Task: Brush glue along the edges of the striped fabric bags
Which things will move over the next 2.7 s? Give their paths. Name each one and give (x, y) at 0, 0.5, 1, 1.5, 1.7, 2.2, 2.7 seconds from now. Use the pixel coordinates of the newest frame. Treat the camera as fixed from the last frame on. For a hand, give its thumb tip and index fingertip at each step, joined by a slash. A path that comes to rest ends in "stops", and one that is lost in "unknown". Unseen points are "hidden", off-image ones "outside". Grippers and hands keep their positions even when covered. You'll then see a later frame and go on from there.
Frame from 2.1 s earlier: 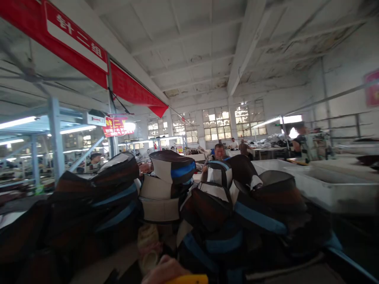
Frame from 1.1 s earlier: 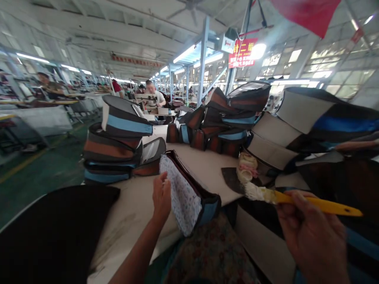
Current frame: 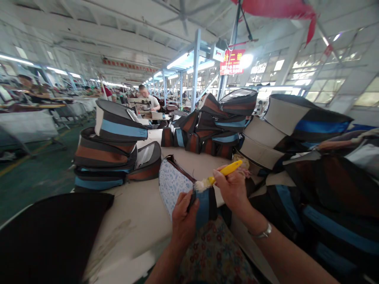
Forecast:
yellow-handled glue brush: (219, 174) (239, 172) (234, 184) (226, 185) (225, 187) (223, 198) (252, 165)
blue-striped bag with floral panel: (186, 193) (189, 195) (189, 201) (185, 203) (185, 202) (187, 202) (187, 194)
left hand: (199, 200)/(201, 195) (199, 200)/(201, 198) (197, 201)/(198, 206) (196, 206)/(201, 200) (199, 208)/(202, 200) (203, 212)/(206, 207) (179, 198)/(182, 193)
right hand: (218, 170)/(218, 176) (229, 171)/(228, 176) (225, 178)/(224, 182) (217, 184)/(216, 187) (215, 187)/(215, 189) (216, 196)/(220, 202) (237, 164)/(238, 171)

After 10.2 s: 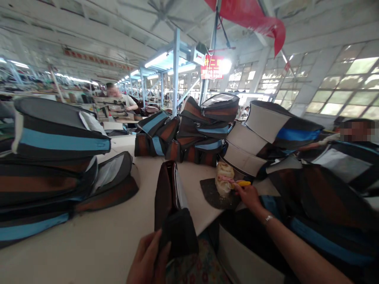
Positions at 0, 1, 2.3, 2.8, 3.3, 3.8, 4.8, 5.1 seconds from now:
yellow-handled glue brush: (238, 183) (240, 199) (261, 227) (248, 224) (247, 217) (264, 241) (243, 245) (238, 245)
blue-striped bag with dark panel and white pocket: (174, 209) (182, 223) (183, 228) (186, 228) (188, 229) (188, 231) (166, 236) (169, 235)
left hand: (166, 243)/(164, 228) (189, 230)/(189, 213) (188, 237)/(194, 219) (204, 242)/(210, 225) (210, 247)/(216, 231) (212, 253)/(218, 234) (111, 253)/(106, 237) (134, 240)/(135, 222)
right hand: (233, 184)/(234, 187) (232, 200)/(230, 201) (243, 223)/(243, 229) (243, 222)/(244, 229) (236, 215)/(237, 220) (252, 240)/(258, 251) unknown

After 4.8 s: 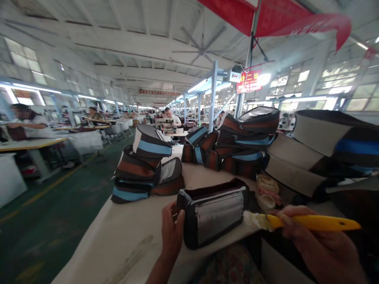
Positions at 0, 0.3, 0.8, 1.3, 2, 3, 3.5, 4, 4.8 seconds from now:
yellow-handled glue brush: (276, 217) (271, 218) (230, 185) (233, 182) (308, 208) (260, 198) (253, 208) (265, 195) (239, 206)
blue-striped bag with dark panel and white pocket: (213, 213) (216, 212) (225, 229) (225, 232) (203, 214) (211, 217) stops
left hand: (182, 210)/(178, 201) (194, 206)/(194, 197) (206, 204)/(208, 198) (206, 203)/(206, 196) (180, 187)/(179, 182) (222, 226)/(223, 231) (216, 223)/(216, 224) (227, 228)/(229, 226) (230, 236)/(232, 240)

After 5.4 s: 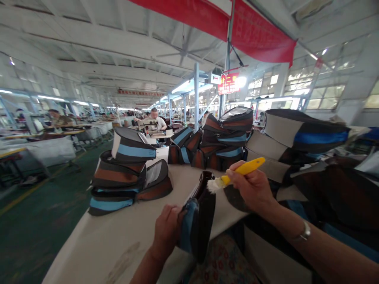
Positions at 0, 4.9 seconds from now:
blue-striped bag with dark panel and white pocket: (198, 215) (202, 123)
left hand: (183, 213)/(184, 213) (186, 131)/(182, 125)

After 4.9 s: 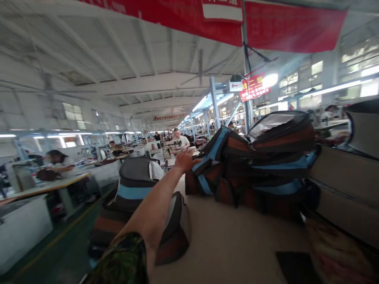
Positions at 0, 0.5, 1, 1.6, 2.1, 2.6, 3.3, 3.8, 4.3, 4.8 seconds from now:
blue-striped bag with floral panel and white pocket: (140, 181) (134, 185) outside outside outside outside outside outside outside outside
left hand: (201, 159)/(195, 150) (146, 174)/(142, 173) outside outside outside outside outside outside outside outside

